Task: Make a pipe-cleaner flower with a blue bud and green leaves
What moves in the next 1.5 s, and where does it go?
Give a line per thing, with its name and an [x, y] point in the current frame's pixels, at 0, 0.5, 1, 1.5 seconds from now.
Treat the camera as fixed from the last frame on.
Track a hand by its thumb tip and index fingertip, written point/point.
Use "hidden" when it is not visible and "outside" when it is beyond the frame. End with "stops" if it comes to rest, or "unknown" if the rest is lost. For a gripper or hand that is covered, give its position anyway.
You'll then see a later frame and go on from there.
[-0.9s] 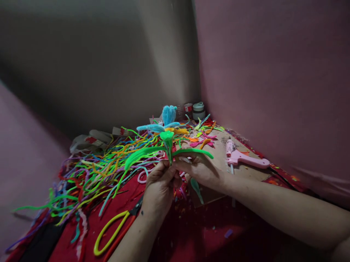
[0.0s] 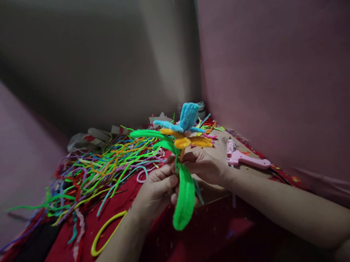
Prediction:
blue and orange pipe-cleaner flower with green leaves: [180, 146] [173, 142] [171, 140] [174, 141]
left hand: [182, 178]/[182, 180] [175, 168]/[175, 182] [179, 170]/[178, 177] [181, 170]/[179, 176]
right hand: [180, 168]/[172, 170] [172, 167]/[169, 164] [174, 164]/[171, 161] [174, 160]/[173, 166]

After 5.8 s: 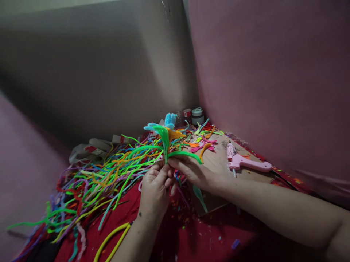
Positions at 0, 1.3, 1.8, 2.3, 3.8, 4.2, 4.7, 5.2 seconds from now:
blue and orange pipe-cleaner flower with green leaves: [167, 142] [172, 142] [171, 140] [173, 141] [171, 140] [176, 141] [168, 141] [169, 141]
left hand: [174, 163]/[170, 167] [170, 166]/[171, 177] [172, 166]/[172, 171] [172, 166]/[174, 181] [172, 167]/[172, 175] [176, 165]/[177, 171] [172, 164]/[172, 177] [171, 168]/[173, 174]
right hand: [167, 160]/[165, 168] [170, 162]/[165, 164] [171, 163]/[164, 164] [171, 160]/[165, 170] [172, 160]/[168, 164] [172, 156]/[166, 165] [167, 163]/[169, 174] [170, 161]/[169, 169]

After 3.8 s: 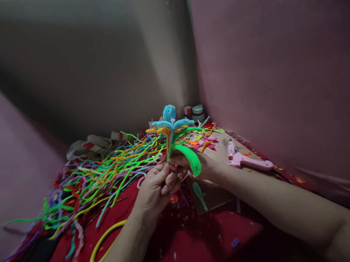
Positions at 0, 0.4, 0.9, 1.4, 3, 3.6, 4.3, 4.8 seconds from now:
right hand: [171, 157]/[167, 161] [172, 153]/[166, 162] [167, 160]/[169, 171] [170, 158]/[169, 167] [172, 165]/[167, 167] [171, 160]/[166, 160] unknown

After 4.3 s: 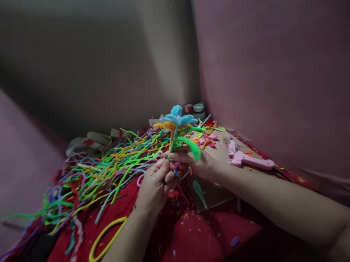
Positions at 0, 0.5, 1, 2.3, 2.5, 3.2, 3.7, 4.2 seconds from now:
blue and orange pipe-cleaner flower with green leaves: [176, 133] [174, 132] [173, 133] [170, 136] [172, 137] [172, 136] [170, 134] [168, 134]
left hand: [172, 159]/[174, 169] [169, 160]/[170, 171] [171, 158]/[174, 167] [171, 165]/[174, 169] [175, 162]/[175, 171] [176, 167]/[177, 171] [170, 160]/[173, 166] [161, 162]/[167, 163]

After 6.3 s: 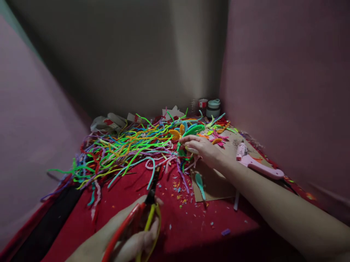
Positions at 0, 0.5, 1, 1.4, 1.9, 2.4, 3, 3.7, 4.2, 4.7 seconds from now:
blue and orange pipe-cleaner flower with green leaves: [185, 135] [184, 134] [182, 135] [181, 136] [179, 136] [176, 135] stops
scissors with red and yellow handles: [152, 190] [166, 185] [168, 180] [167, 180] [164, 178] [136, 185] [127, 190] stops
small roll of yellowish clear tape: [191, 155] [191, 154] [191, 156] [192, 156] [192, 157] [191, 158] [190, 155] [183, 156] [184, 157] [186, 156]
right hand: [186, 146]/[181, 144] [184, 150]/[178, 147] [184, 153]/[178, 149] [185, 153]/[177, 149] [184, 154]/[177, 149] [183, 156]/[176, 150] [188, 150]/[178, 140] [187, 164]/[182, 137] [188, 167]/[184, 137] [190, 155]/[187, 131]

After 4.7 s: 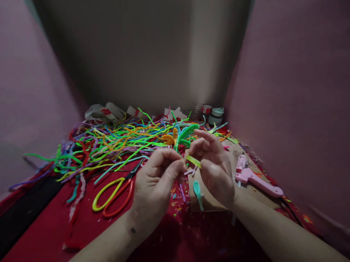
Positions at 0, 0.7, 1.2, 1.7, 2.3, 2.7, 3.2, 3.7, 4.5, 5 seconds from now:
small roll of yellowish clear tape: [194, 162] [188, 158] [191, 163] [195, 168] [195, 168] [194, 170] [195, 169] [195, 169] [193, 171] [189, 175]
left hand: [183, 163]/[184, 162] [183, 161]/[187, 161] [191, 170]/[191, 166] [196, 169]/[195, 171] [196, 170]/[195, 170] [194, 167]/[193, 172] [196, 169]/[198, 172] [196, 171]/[197, 171] [193, 170]/[195, 178] [187, 160]/[193, 163]
right hand: [199, 160]/[198, 134] [196, 137]/[187, 146] [191, 144]/[187, 154] [199, 145]/[194, 157] [200, 145]/[195, 157] [197, 147]/[193, 158] [199, 146]/[195, 158] [197, 146]/[193, 157] [196, 149]/[192, 159] [191, 151]/[189, 163]

